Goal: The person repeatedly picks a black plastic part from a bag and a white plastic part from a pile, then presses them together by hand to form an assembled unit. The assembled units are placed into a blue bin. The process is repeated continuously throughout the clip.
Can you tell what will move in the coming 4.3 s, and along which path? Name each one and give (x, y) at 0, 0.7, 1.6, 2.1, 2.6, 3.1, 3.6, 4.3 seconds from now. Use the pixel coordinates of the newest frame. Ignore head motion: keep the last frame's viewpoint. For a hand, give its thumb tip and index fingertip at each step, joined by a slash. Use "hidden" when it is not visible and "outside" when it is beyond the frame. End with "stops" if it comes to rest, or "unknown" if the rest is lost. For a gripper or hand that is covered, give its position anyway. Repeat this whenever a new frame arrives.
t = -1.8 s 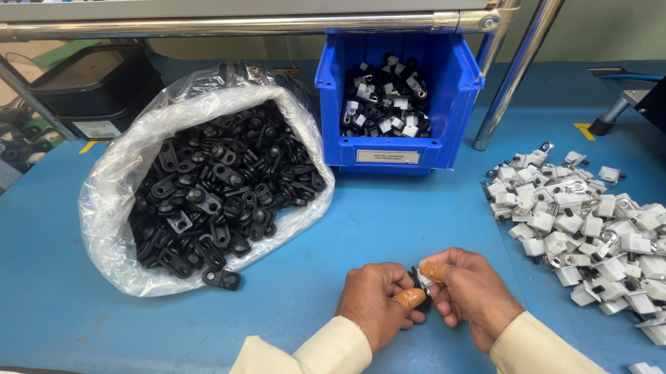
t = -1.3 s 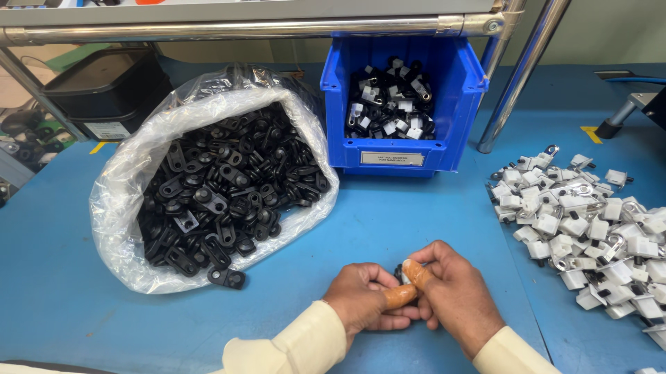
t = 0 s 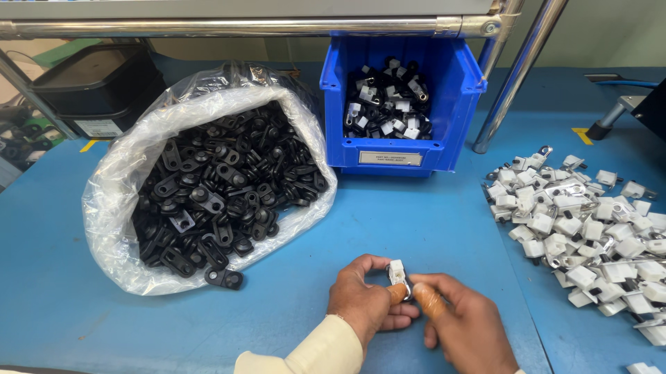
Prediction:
black plastic part: (406, 290) (407, 270) (416, 279) (426, 265) (427, 266) (429, 276) stops
white plastic part with metal tab: (398, 273) (399, 263) (428, 275) (428, 258) (427, 261) (431, 277) (435, 284) (437, 279)
left hand: (401, 286)/(393, 266) (408, 275)/(395, 260) (413, 278)/(413, 274) (413, 271)/(417, 268) (427, 272)/(432, 274) (433, 291)/(430, 282) (444, 293)/(427, 284) (446, 291)/(427, 286)
right hand: (422, 296)/(414, 285) (419, 272)/(414, 286) (443, 249)/(431, 267) (442, 266)/(438, 277) (454, 252)/(437, 273) (447, 265)/(438, 275) (439, 260)/(435, 274) (436, 252)/(445, 263)

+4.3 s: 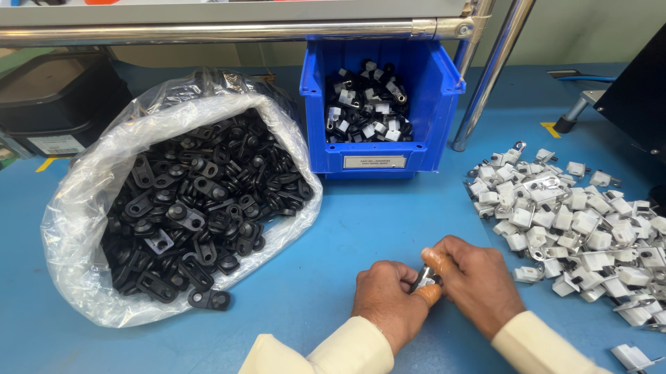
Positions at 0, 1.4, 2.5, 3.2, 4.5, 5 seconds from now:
black plastic part: (420, 277) (424, 279) (399, 267) hidden hidden hidden
white plastic part with metal tab: (428, 278) (424, 269) (406, 267) hidden hidden hidden
black plastic part: hidden hidden hidden hidden (318, 207) (379, 279)
left hand: (437, 290)/(418, 287) (416, 255)/(421, 277) (393, 281)/(389, 261) (349, 307)/(348, 298) (316, 179)/(307, 193) (376, 262)/(368, 258)
right hand: (425, 252)/(433, 262) (440, 260)/(427, 256) (429, 262)/(421, 260) (503, 244)/(507, 221) (447, 288)/(455, 268) (448, 286)/(458, 262)

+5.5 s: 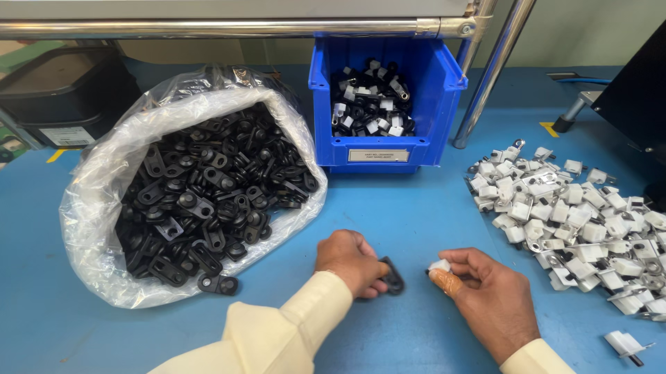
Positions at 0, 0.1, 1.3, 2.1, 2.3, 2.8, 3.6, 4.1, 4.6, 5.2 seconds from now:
black plastic part: (391, 276) (416, 283) hidden (417, 280) (413, 285) (409, 291) (413, 294) hidden hidden (414, 293)
white plastic part with metal tab: (440, 268) (431, 265) (413, 277) (416, 265) (415, 264) (411, 272) (413, 276) (414, 275) (414, 280) (414, 271)
left hand: (384, 267)/(374, 264) (406, 270)/(395, 267) (399, 273)/(397, 282) (407, 281)/(398, 287) (419, 274)/(405, 291) (403, 288)/(385, 285) (387, 274)/(387, 285) (392, 273)/(399, 286) (399, 270)/(399, 283) (398, 284)/(393, 277)
right hand: (434, 275)/(444, 257) (430, 275)/(435, 255) (408, 280)/(413, 258) (420, 269)/(410, 258) (417, 266)/(410, 257) (408, 277)/(407, 257) (409, 281)/(408, 267) (410, 283)/(412, 269) (405, 285)/(410, 269) (405, 274)/(411, 272)

